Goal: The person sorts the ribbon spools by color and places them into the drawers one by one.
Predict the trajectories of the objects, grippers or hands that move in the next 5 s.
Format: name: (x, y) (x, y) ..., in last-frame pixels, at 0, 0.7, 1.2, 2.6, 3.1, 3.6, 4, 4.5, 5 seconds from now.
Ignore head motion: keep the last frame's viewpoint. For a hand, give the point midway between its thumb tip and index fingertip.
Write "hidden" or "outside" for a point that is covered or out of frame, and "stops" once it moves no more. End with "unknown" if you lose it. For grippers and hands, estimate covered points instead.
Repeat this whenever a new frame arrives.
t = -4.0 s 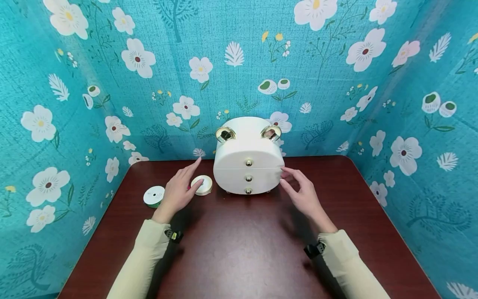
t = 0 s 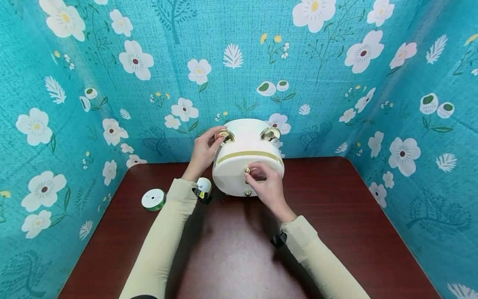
white arched top drawer with gold knob: (248, 168) (248, 172) (249, 176) (250, 184) stops
left hand: (229, 132) (229, 133) (229, 132) (229, 132) (229, 132) (229, 132) (229, 131) (227, 134) (207, 147)
right hand: (250, 171) (252, 177) (253, 183) (254, 195) stops

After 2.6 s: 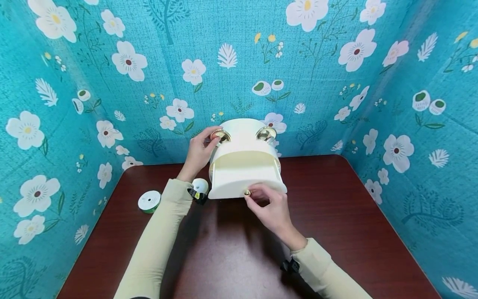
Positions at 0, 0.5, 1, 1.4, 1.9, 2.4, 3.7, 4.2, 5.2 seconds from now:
cream ribbon spool: (199, 187) (199, 187) (199, 187) (199, 187) (199, 187) (199, 187) (199, 187) (199, 186) (194, 173)
left hand: (224, 132) (225, 132) (225, 132) (224, 132) (222, 135) (203, 147) (205, 184) (204, 186) (200, 172)

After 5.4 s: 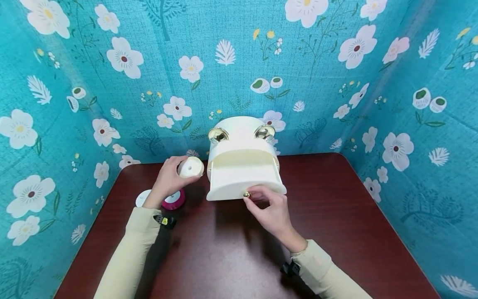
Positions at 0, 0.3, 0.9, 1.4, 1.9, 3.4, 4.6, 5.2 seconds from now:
cream ribbon spool: (191, 169) (190, 164) (199, 160) (213, 162) (225, 163) (240, 172) stops
left hand: (198, 167) (198, 163) (206, 160) (220, 161) (232, 164) (245, 172) (246, 171) (221, 130)

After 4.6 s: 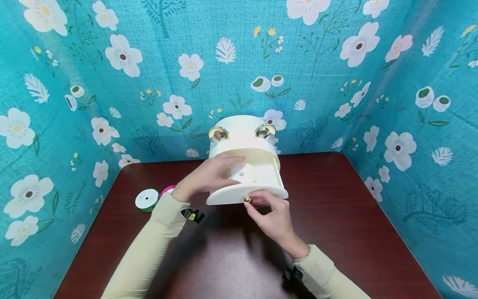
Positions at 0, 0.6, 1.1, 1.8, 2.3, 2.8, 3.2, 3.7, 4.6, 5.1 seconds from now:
white arched top drawer with gold knob: (246, 188) (246, 188) (247, 187) (246, 181) (244, 175) (244, 168) (243, 164) stops
cream ribbon spool: (241, 174) (241, 174) (241, 174) (241, 167) (240, 160) hidden hidden hidden hidden hidden
left hand: (246, 171) (221, 129) (219, 131) (219, 131) (219, 131) (219, 131) (219, 130) (219, 131) (216, 136) (217, 137)
right hand: (251, 202) (251, 201) (251, 201) (249, 190) (248, 181) (247, 173) (246, 167) (246, 164) (246, 164) (251, 168)

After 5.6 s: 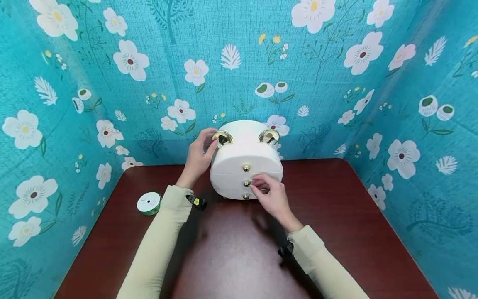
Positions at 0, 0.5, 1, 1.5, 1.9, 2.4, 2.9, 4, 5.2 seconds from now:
white rectangular middle drawer with gold knob: (246, 182) (246, 182) (246, 182) (246, 183) (246, 184) (246, 186) (247, 188) (247, 192) (249, 201)
right hand: (255, 183) (251, 185) (248, 184) (248, 184) (249, 186) (249, 188) (250, 192) (251, 201) (253, 212)

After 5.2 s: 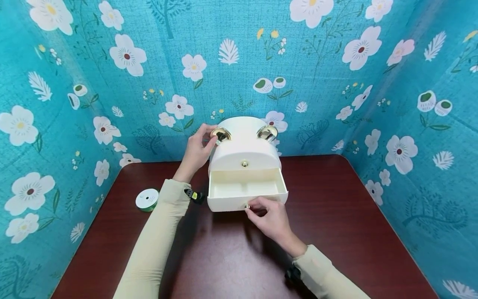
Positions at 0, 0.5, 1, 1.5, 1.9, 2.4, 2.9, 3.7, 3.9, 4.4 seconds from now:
white rectangular middle drawer with gold knob: (247, 197) (247, 200) (248, 201) (247, 204) stops
left hand: (222, 132) (221, 132) (221, 132) (221, 132) (221, 132) (221, 131) (221, 134) (178, 181) (175, 188) (177, 195)
right hand: (251, 208) (251, 214) (252, 216) (251, 220) (251, 222) stops

